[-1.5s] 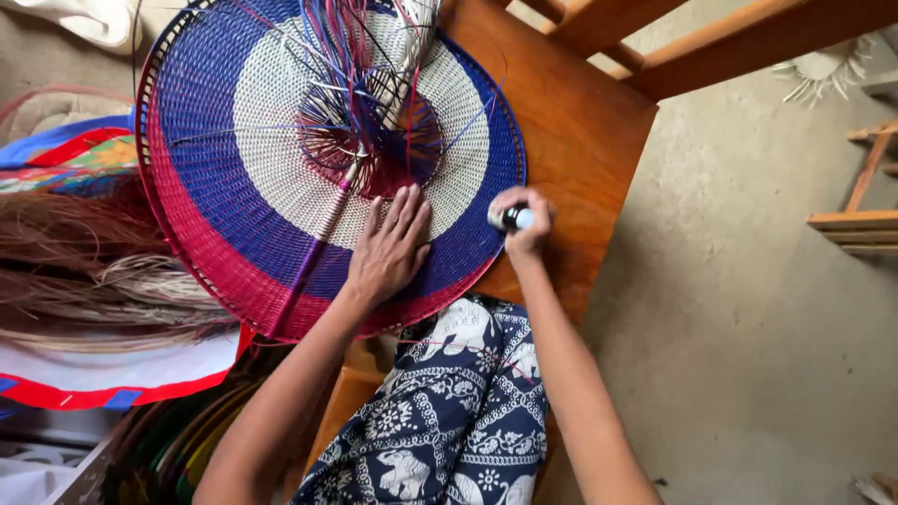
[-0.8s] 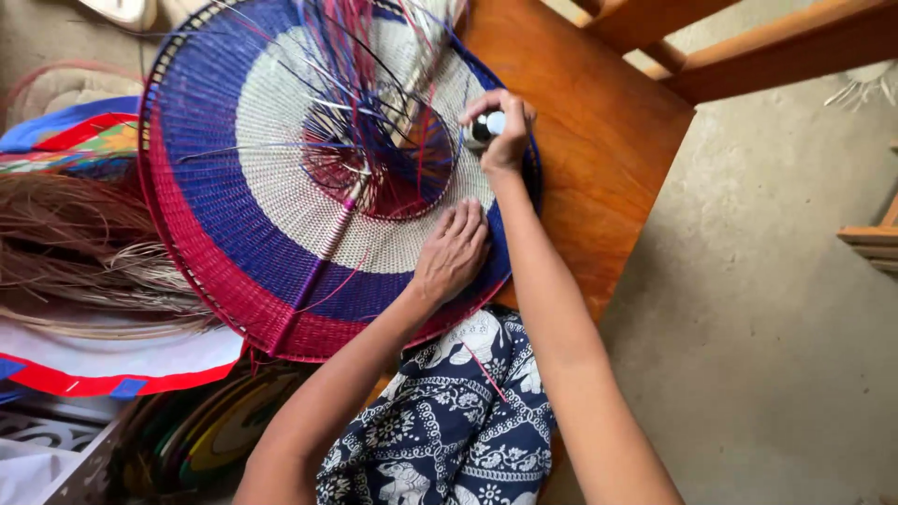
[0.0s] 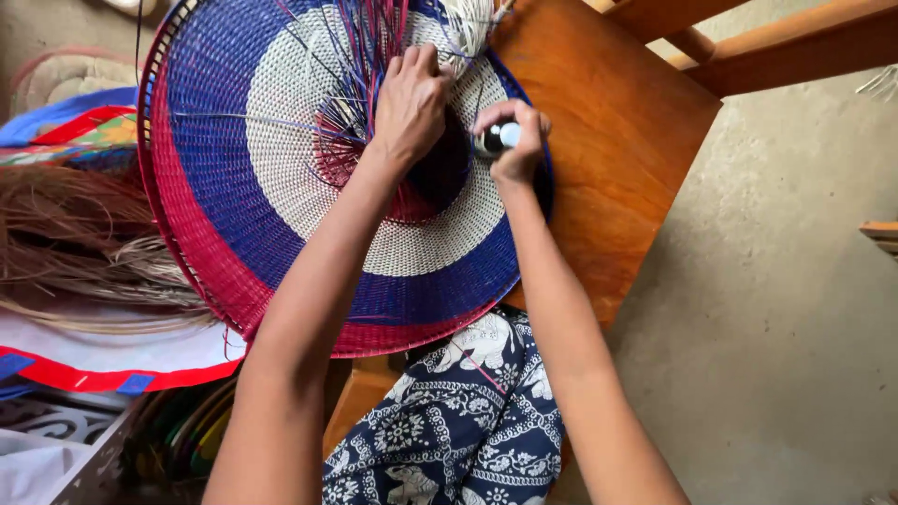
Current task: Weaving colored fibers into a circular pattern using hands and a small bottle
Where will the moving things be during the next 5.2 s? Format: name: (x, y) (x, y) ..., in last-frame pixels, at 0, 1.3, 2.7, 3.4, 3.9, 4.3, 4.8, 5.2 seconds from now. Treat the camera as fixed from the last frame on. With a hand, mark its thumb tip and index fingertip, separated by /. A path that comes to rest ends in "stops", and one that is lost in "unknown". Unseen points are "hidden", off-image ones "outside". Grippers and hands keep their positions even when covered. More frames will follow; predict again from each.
round woven fan, red, blue and white: (351, 161) (357, 151) (354, 147) (350, 147) (352, 155) (352, 183) (354, 176) (416, 280)
small dark bottle with white cap: (495, 139) (530, 171) (524, 88) (537, 176) (548, 184) (526, 264) (566, 310) outside
left hand: (440, 79)/(439, 81) (466, 93)/(462, 87) (459, 101)/(467, 87) (462, 98)/(467, 84) (452, 90)/(465, 76) (400, 148)/(426, 132) (223, 299)/(215, 289) (332, 431)/(329, 428)
right hand: (519, 108)/(486, 127) (556, 137)/(522, 155) (552, 56)/(515, 79) (564, 147)/(530, 165) (583, 156)/(543, 170) (563, 230)/(530, 249) (616, 274)/(571, 293) (624, 474)/(574, 467)

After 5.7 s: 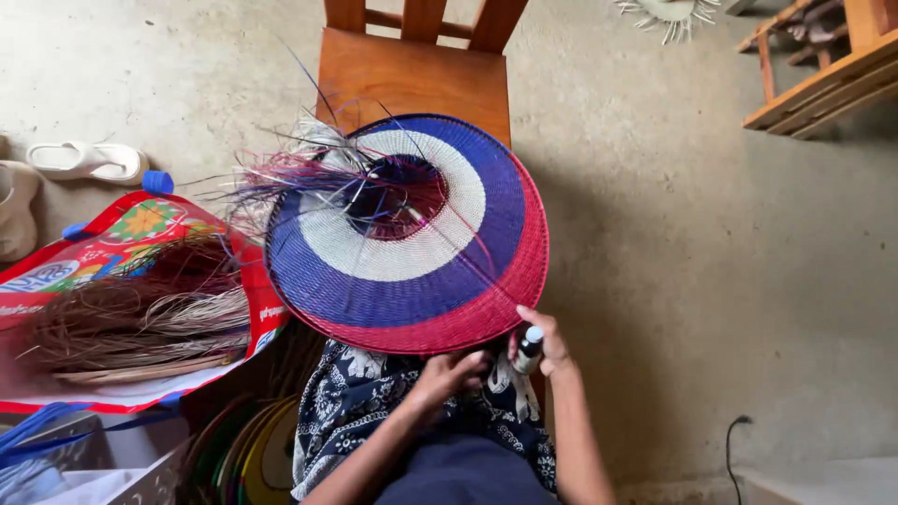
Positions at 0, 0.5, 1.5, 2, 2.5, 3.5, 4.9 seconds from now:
round woven fan, red, blue and white: (404, 231) (393, 235) (411, 231) (494, 246) (806, 355) (481, 239) (424, 271)
small dark bottle with white cap: (528, 351) (583, 337) (537, 342) (633, 365) (791, 444) (431, 403) (482, 410)
left hand: (478, 357)/(487, 354) (314, 250)/(300, 228) (309, 188)/(292, 168) (364, 172)/(351, 117) (512, 241)/(514, 215) (367, 269)/(343, 234) unknown
right hand: (518, 309)/(517, 334) (605, 296)/(579, 301) (549, 289)/(528, 303) (613, 337)/(619, 312) (839, 460)/(821, 451) (432, 340)/(400, 383) (502, 364)/(442, 385)

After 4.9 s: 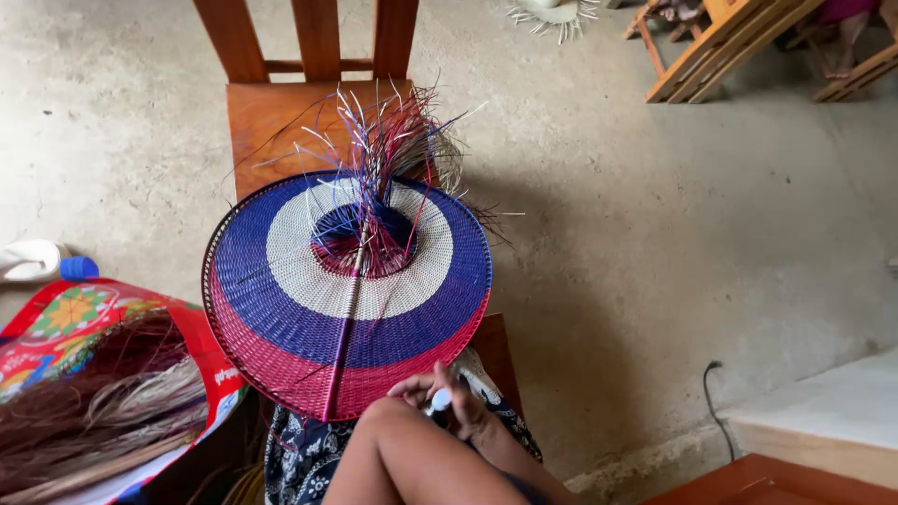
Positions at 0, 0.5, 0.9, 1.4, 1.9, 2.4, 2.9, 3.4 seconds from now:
round woven fan, red, blue and white: (348, 288) (348, 288) (348, 288) (348, 288) (342, 286) (389, 258) (397, 249) (433, 89)
small dark bottle with white cap: (438, 408) (438, 428) (432, 431) (444, 406) (457, 378) (485, 393) (473, 377) (501, 365)
right hand: (446, 360)/(396, 396) (436, 417)/(398, 427) (423, 441)/(395, 437) (426, 398)/(416, 396) (439, 363)/(432, 359) (475, 354)/(470, 382) (463, 341)/(461, 357) (499, 329)/(480, 332)

